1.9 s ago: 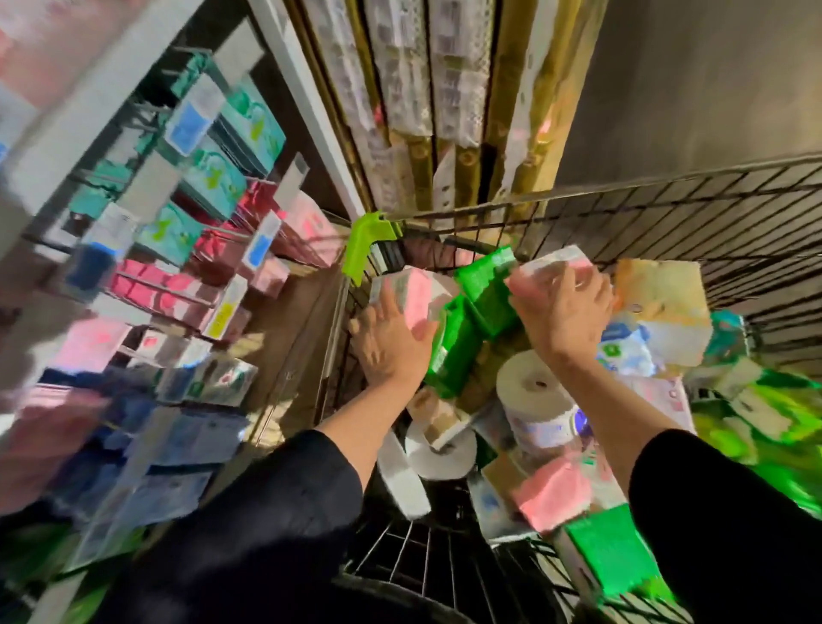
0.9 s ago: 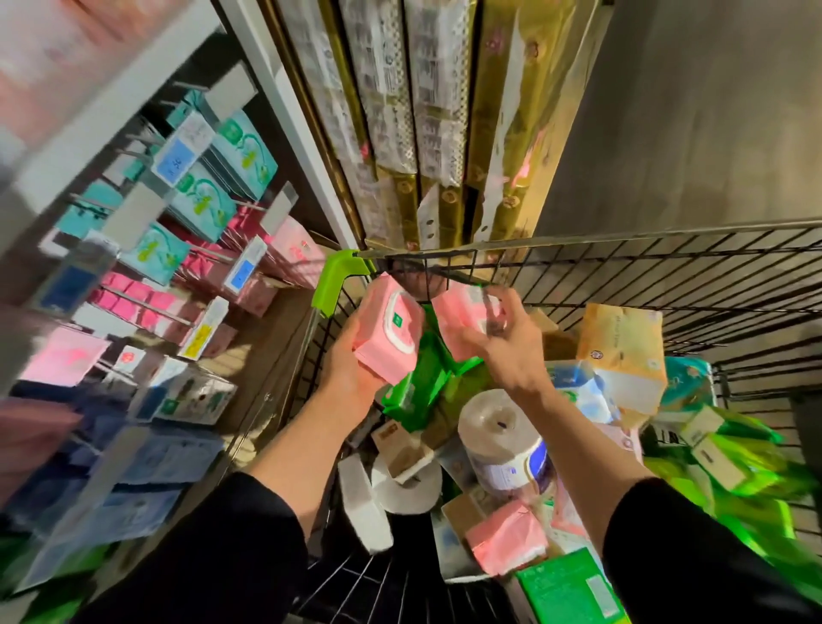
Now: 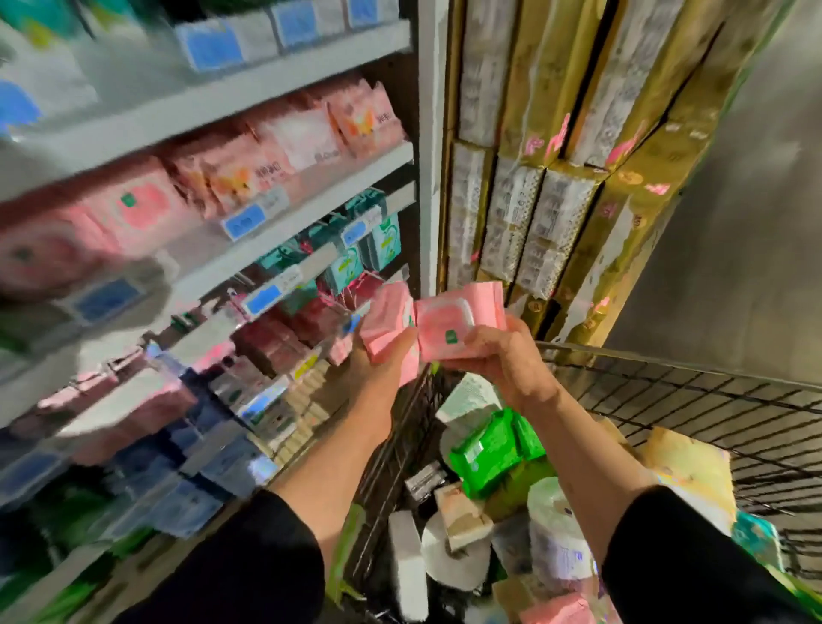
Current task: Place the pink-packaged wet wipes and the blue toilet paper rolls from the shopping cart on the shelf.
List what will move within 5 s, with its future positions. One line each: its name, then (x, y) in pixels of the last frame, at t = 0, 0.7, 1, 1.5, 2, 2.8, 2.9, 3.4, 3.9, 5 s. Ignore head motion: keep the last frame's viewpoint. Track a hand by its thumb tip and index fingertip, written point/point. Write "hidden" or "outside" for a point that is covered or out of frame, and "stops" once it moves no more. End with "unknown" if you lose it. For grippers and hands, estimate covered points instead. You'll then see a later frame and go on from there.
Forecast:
pink wet wipes pack with flip lid: (389, 328) (59, 334) (23, 310) (30, 253) (53, 250) (68, 258) (66, 262) (22, 276) stops
pink wet wipes pack with flip lid: (460, 322) (186, 289) (146, 265) (171, 205) (146, 194) (140, 216) (142, 215) (132, 211) (153, 208) (141, 222)
left hand: (419, 329)/(387, 324) (53, 338)/(17, 336) (16, 323)/outside (19, 265)/outside (27, 254)/outside (33, 277)/(6, 228) (29, 284)/(8, 238) (95, 245)/(48, 197) (114, 244)/(109, 175) (291, 360)/(302, 330)
right hand: (463, 347)/(452, 318) (191, 275)/(207, 280) (124, 232)/(169, 252) (165, 172)/(211, 165) (142, 175)/(192, 165) (137, 207)/(149, 187) (149, 206)/(158, 178) (164, 209)/(180, 180) (195, 212)/(202, 206) (357, 337)/(367, 321)

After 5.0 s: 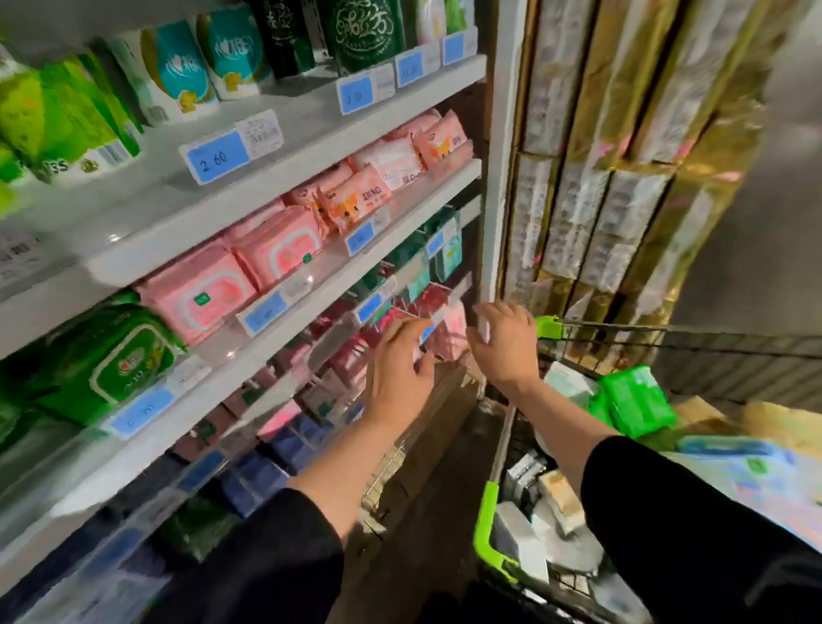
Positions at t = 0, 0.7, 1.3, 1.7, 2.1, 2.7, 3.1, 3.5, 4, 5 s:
blue and white toilet paper roll: hidden (707, 514) (800, 511) outside outside (738, 505) (699, 449) (562, 406) outside outside
pink checkered wipes pack with cartoon fox: hidden (785, 525) (768, 530) (813, 531) (732, 470) (577, 459) (544, 447) (439, 414) outside hidden
left hand: (425, 353)/(431, 325) (630, 532)/(620, 481) (713, 540)/(686, 468) (765, 565)/(797, 502) (739, 489)/(730, 462) (602, 453)/(564, 457) (573, 436)/(542, 443) (479, 408)/(438, 399) unknown
right hand: (471, 330)/(473, 317) (766, 553)/(820, 542) (789, 549)/(801, 538) (821, 543)/outside (818, 482)/(772, 507) (685, 530)/(669, 474) (637, 462)/(630, 401) (519, 395)/(530, 334) outside outside

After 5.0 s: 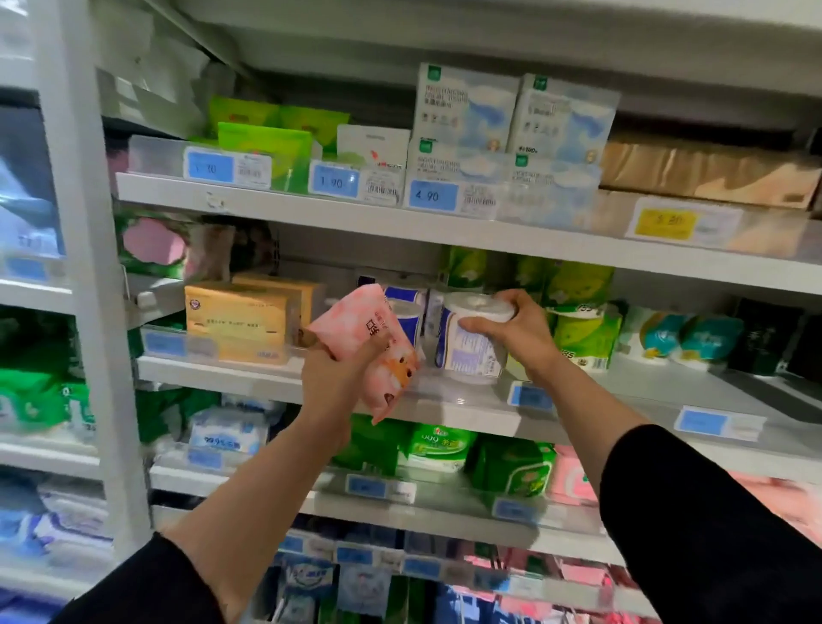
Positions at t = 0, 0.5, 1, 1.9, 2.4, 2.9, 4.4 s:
pink checkered wipes pack with cartoon fox: (367, 345) (390, 351) (472, 495) (632, 576) (689, 531) (771, 522) (776, 506)
left hand: (386, 339)/(357, 326) (369, 320)/(380, 325) (490, 467)/(489, 459) (597, 578)/(592, 550) (655, 520)/(642, 487) (730, 521)/(718, 497) (761, 514)/(748, 482)
right hand: (461, 327)/(493, 303) (474, 314)/(495, 303) (492, 506)/(504, 439) (648, 601)/(663, 594) (703, 548)/(711, 542) (780, 540)/(800, 526) (820, 534)/(814, 510)

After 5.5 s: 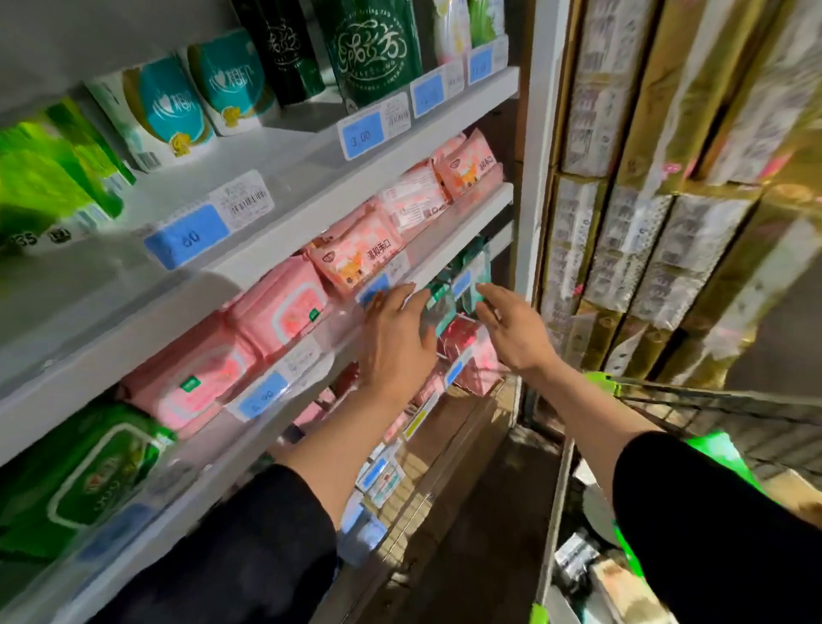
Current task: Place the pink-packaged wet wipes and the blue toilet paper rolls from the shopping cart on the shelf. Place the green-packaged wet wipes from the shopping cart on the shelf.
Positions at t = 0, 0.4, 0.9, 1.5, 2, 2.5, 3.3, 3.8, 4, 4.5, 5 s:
green wet wipes pack: hidden (656, 517) (656, 517) (656, 516) (617, 485) (403, 475) outside outside outside outside outside
green wet wipes pack: (726, 459) (726, 459) (726, 459) (720, 485) (715, 482) (510, 477) outside outside outside outside outside
left hand: (428, 327)/(424, 291) (625, 538)/(643, 507) (663, 542)/(628, 488) (687, 534)/(629, 512) (611, 495)/(586, 481) (384, 488)/(363, 471) outside outside outside outside outside
right hand: (476, 303)/(476, 284) (709, 537)/(717, 517) (782, 577)/(794, 559) (696, 498)/(736, 460) (710, 487)/(725, 467) (512, 471)/(525, 428) (38, 615)/outside outside outside outside outside

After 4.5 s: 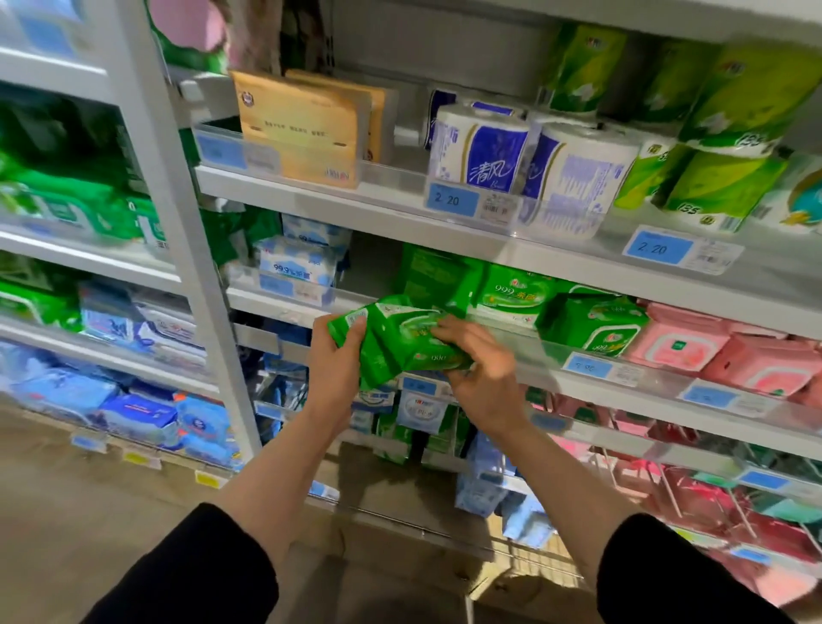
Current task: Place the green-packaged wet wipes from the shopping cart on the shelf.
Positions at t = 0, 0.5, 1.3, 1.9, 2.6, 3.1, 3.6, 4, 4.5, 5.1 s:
green wet wipes pack: (363, 341) (329, 313) (298, 302) (315, 298) (310, 303) (315, 303) (361, 304) (363, 308) (378, 316) (361, 332)
green wet wipes pack: (419, 338) (376, 325) (345, 311) (363, 307) (354, 311) (357, 310) (416, 317) (424, 318) (464, 307) (403, 323)
green wet wipes pack: (439, 280) (439, 280) (432, 296) (442, 281) (449, 279) (432, 274) (431, 264) stops
left hand: (362, 319)/(353, 322) (382, 326)/(332, 299) (352, 317)/(300, 291) (368, 309)/(317, 285) (364, 317)/(315, 289) (373, 314)/(319, 288) (403, 301)/(370, 291) (376, 290)/(369, 294) (362, 292)/(353, 291) (377, 299)/(364, 300)
right hand: (454, 370)/(437, 331) (460, 315)/(478, 279) (443, 307)/(451, 294) (458, 275)/(472, 279) (435, 302)/(447, 304) (461, 290)/(467, 288) (423, 336)/(435, 315) (442, 329)/(469, 330) (486, 314)/(505, 300) (431, 329)/(445, 317)

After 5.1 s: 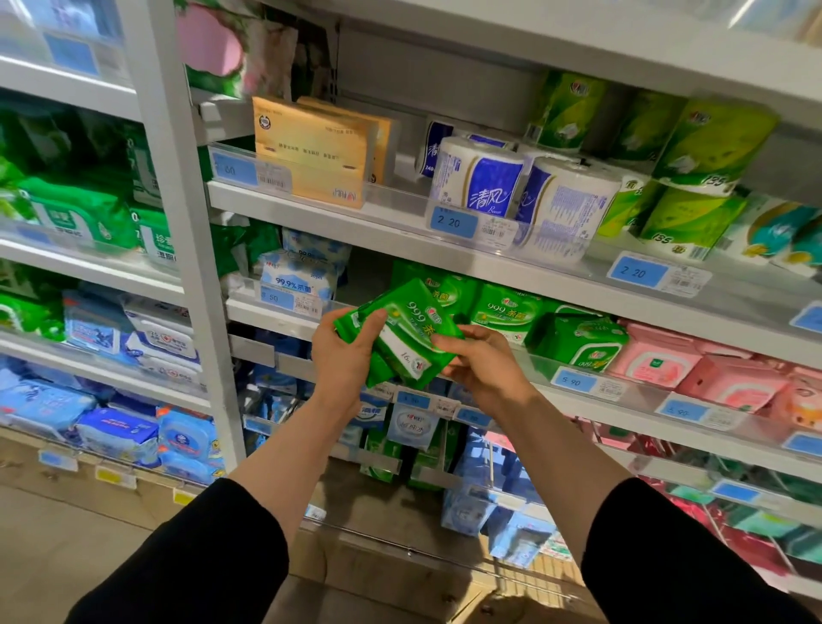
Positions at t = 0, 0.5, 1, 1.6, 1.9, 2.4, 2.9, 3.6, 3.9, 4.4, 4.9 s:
green wet wipes pack: (363, 345) (360, 343) (364, 344) (402, 332) (436, 304) (422, 317) (403, 325) (432, 298) (432, 298) (431, 307) (436, 308)
green wet wipes pack: (414, 333) (422, 287) (425, 291) (435, 272) (435, 272) (435, 272) (435, 272) hidden hidden hidden hidden
left hand: (379, 313)/(366, 314) (343, 324)/(334, 318) (350, 325)/(340, 321) (387, 314)/(388, 311) (423, 279)/(416, 271) (390, 271)/(410, 304) (375, 315)/(389, 295) (403, 301)/(399, 268) (390, 297)/(383, 282) (399, 305)/(384, 295) (628, 489)/(633, 459)
right hand: (430, 343)/(442, 333) (455, 280)/(470, 262) (450, 302)/(466, 294) (447, 302)/(451, 305) (443, 307)/(464, 315) (434, 330)/(447, 300) (423, 315)/(426, 310) (442, 308)/(452, 292) (454, 312)/(469, 306) (445, 321)/(466, 296) (691, 558)/(714, 546)

